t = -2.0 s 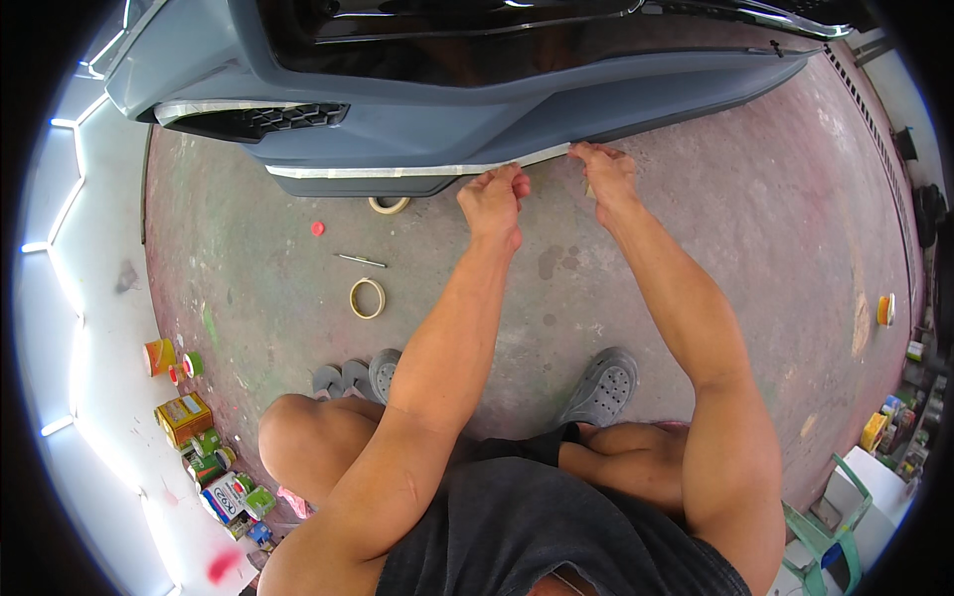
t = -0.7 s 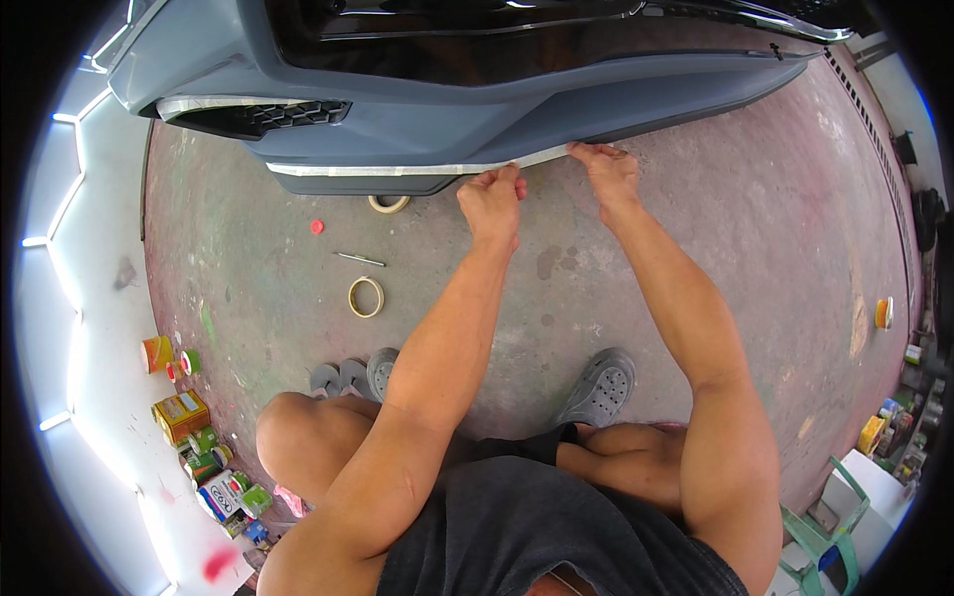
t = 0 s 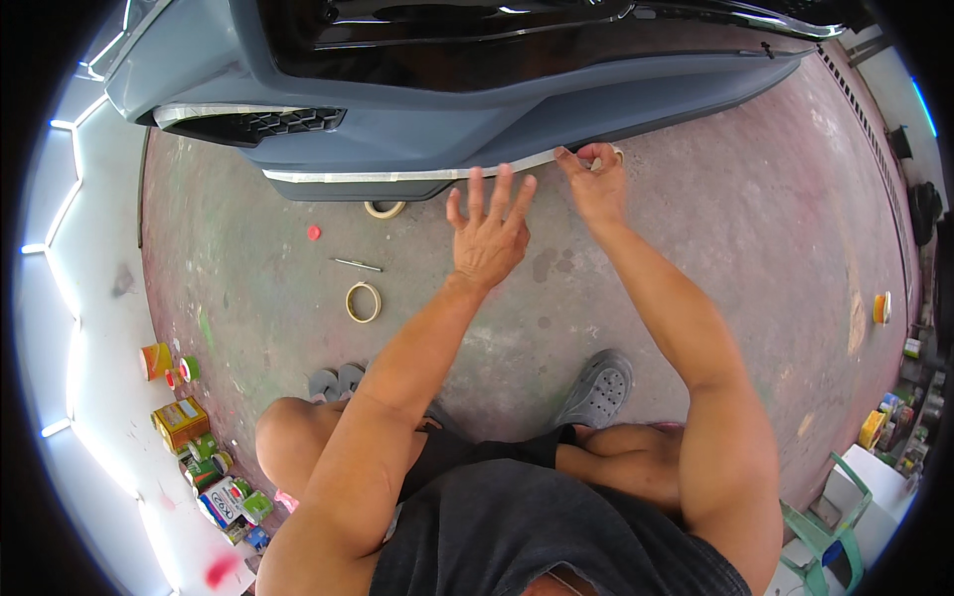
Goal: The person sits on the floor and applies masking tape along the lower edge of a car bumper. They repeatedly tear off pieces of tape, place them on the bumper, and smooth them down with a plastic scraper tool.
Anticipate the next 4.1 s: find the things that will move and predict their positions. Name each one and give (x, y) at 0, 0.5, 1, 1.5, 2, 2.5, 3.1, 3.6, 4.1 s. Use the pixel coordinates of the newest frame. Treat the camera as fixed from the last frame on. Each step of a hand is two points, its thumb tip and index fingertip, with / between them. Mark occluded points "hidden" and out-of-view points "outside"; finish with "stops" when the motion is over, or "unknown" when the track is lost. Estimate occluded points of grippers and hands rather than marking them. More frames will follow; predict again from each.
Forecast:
masking tape roll: (613, 158) (641, 157) (664, 145) (700, 161) (605, 263) (548, 272) (525, 264) (513, 239) (517, 239)
dark flat scraper: hidden hidden (661, 284) (661, 284) (661, 284) (667, 289) (614, 214) (543, 177) (541, 175)
left hand: (518, 221)/(533, 179) (511, 231)/(521, 186) (504, 225)/(533, 187) (487, 222)/(507, 181) (580, 257)/(578, 236) (534, 255)/(550, 246) (510, 251)/(524, 244) (501, 229)/(502, 231) (502, 232)/(502, 230)
right hand: (561, 151)/(583, 159) (557, 157)/(588, 158) (579, 169)/(613, 161) (649, 154)/(667, 143) (603, 237)/(594, 201) (683, 305)/(677, 281) (642, 239)/(617, 204) (592, 191)/(556, 169) (588, 188)/(553, 166)

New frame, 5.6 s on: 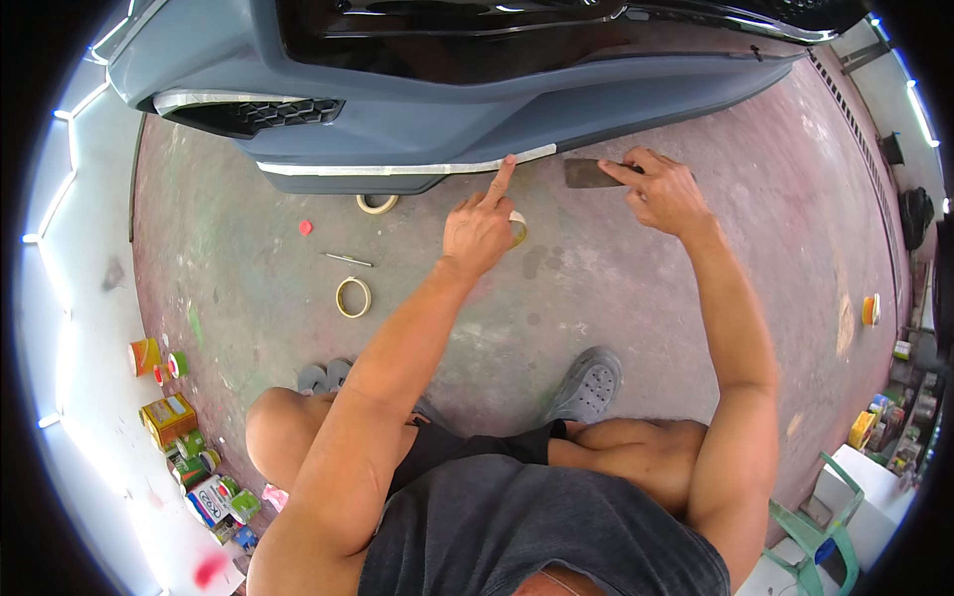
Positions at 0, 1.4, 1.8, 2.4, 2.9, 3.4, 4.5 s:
masking tape roll: (514, 229) (519, 234) (531, 249) (552, 222) (591, 219) (609, 200) (607, 202)
dark flat scraper: (596, 173) (596, 153) (643, 188) (664, 230) (733, 225) stops
left hand: (497, 219)/(497, 221) (500, 226)/(500, 229) (514, 242)/(513, 243) (540, 215)/(538, 212) (577, 213)/(574, 219) (592, 200)/(595, 203) (590, 211)/(582, 202)
right hand: (638, 188)/(608, 164) (663, 182)/(634, 158) (719, 243)/(686, 205) (683, 263)/(668, 235) (665, 219)/(654, 197) (636, 235)/(629, 210) (618, 216)/(617, 212)

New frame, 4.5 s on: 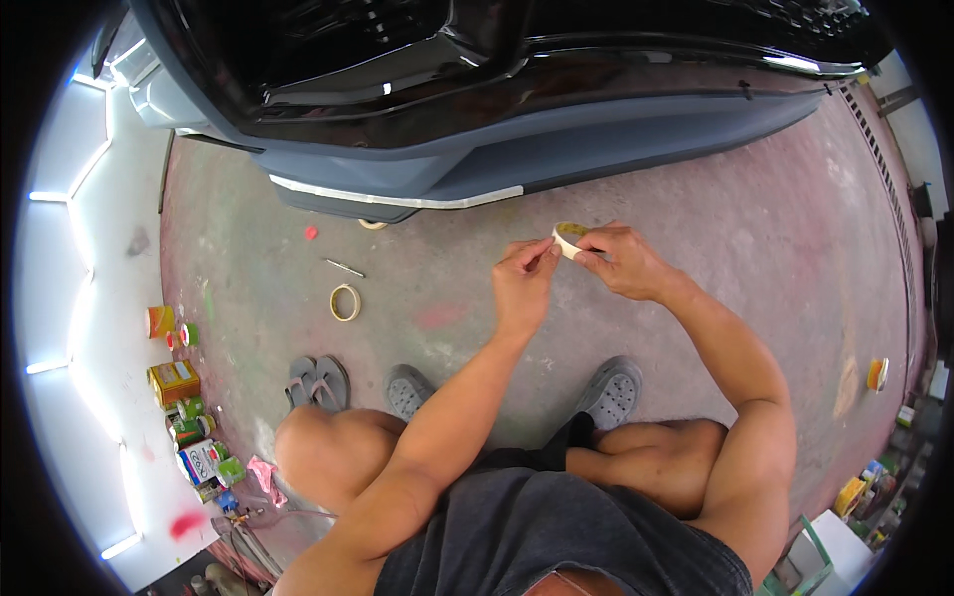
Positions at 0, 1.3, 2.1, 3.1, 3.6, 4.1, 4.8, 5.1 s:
masking tape roll: (574, 241) (582, 244) (577, 246) (602, 232) (599, 208) (610, 192) (615, 179) (623, 180)
strip of masking tape: hidden (535, 231) (528, 238) (525, 223) (553, 215) (558, 208) (552, 187) (556, 180)
left hand: (555, 249)/(552, 238) (554, 228)/(523, 226) (562, 245)/(522, 231) (521, 220)/(499, 218) (546, 211)/(527, 209) (523, 209)/(527, 211) (515, 197)/(519, 199) (521, 188)/(523, 190)
right hand: (581, 258)/(583, 253) (594, 248)/(574, 191) (582, 255)/(562, 193) (594, 235)/(590, 216) (574, 217)/(572, 220) (587, 207)/(585, 209) (590, 184)/(592, 190) (592, 176)/(594, 179)

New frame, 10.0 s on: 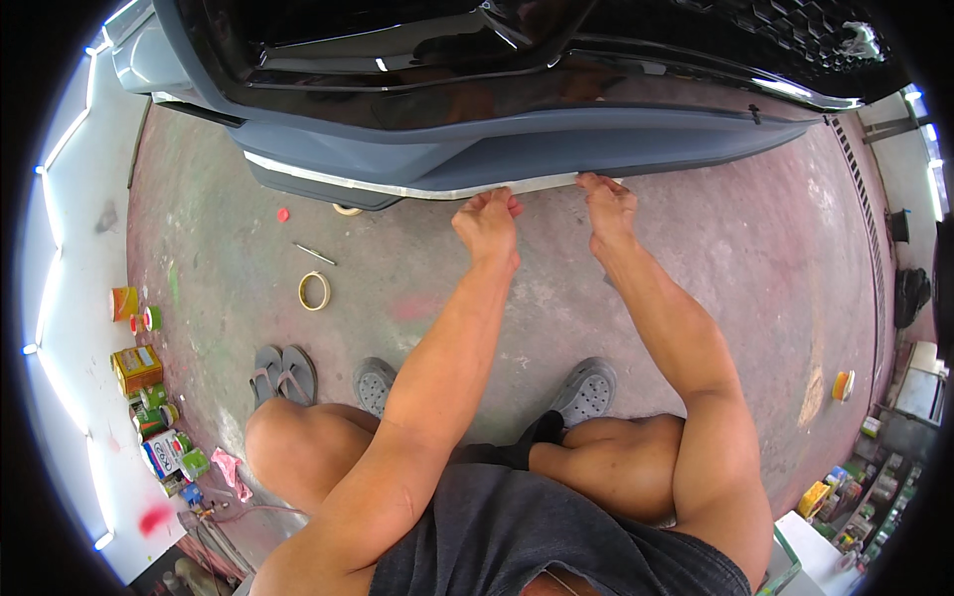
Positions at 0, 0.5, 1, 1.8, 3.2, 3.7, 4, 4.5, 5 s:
left hand: (504, 190)/(507, 194) (506, 186)/(509, 192) (509, 185)/(514, 192) (509, 184)/(512, 190) (507, 184)/(509, 185) (506, 184)/(508, 190) (506, 183)/(509, 195) (486, 206)/(468, 201) (499, 233)/(520, 193)
right hand: (580, 175)/(581, 177) (579, 175)/(581, 177) (583, 175)/(585, 178) (585, 173)/(585, 176) (581, 175)/(586, 176) (581, 175)/(584, 178) (579, 175)/(583, 179) (607, 200)/(609, 192) (602, 214)/(577, 179)

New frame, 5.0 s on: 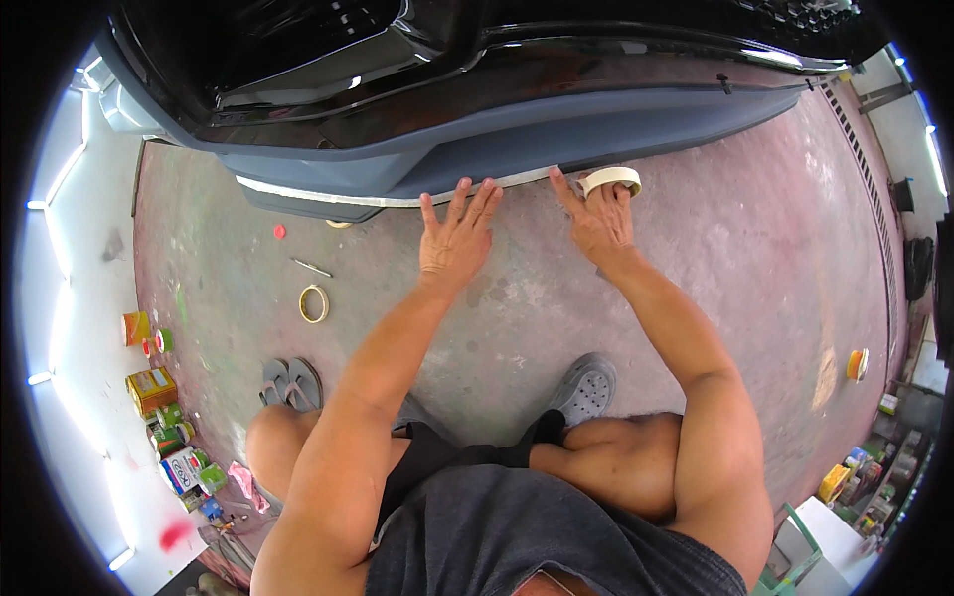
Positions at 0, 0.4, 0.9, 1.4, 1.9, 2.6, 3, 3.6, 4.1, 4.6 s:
masking tape roll: (610, 185) (607, 169) (617, 193) (534, 312) (487, 281) (498, 279) (499, 268) (497, 253) (495, 252) (504, 246)
dark flat scraper: (602, 274) (602, 274) (602, 274) (602, 274) (592, 252) (513, 196) (523, 192) (582, 179) (549, 194) (569, 187)
left hand: (485, 234)/(501, 193) (467, 238)/(482, 194) (484, 251)/(474, 201) (527, 298)/(540, 288) (472, 270)/(485, 261) (485, 266)/(495, 262) (484, 256)/(495, 254) (480, 244)/(482, 246) (478, 247)/(478, 243) (486, 241)/(485, 236)
right hand: (586, 206)/(555, 173) (577, 198)/(551, 173) (599, 219)/(598, 175) (622, 267)/(622, 241) (605, 269)/(583, 240) (557, 205)/(528, 186) (569, 200)/(542, 182) (629, 190)/(599, 170) (601, 204)/(560, 183) (623, 201)/(581, 179)

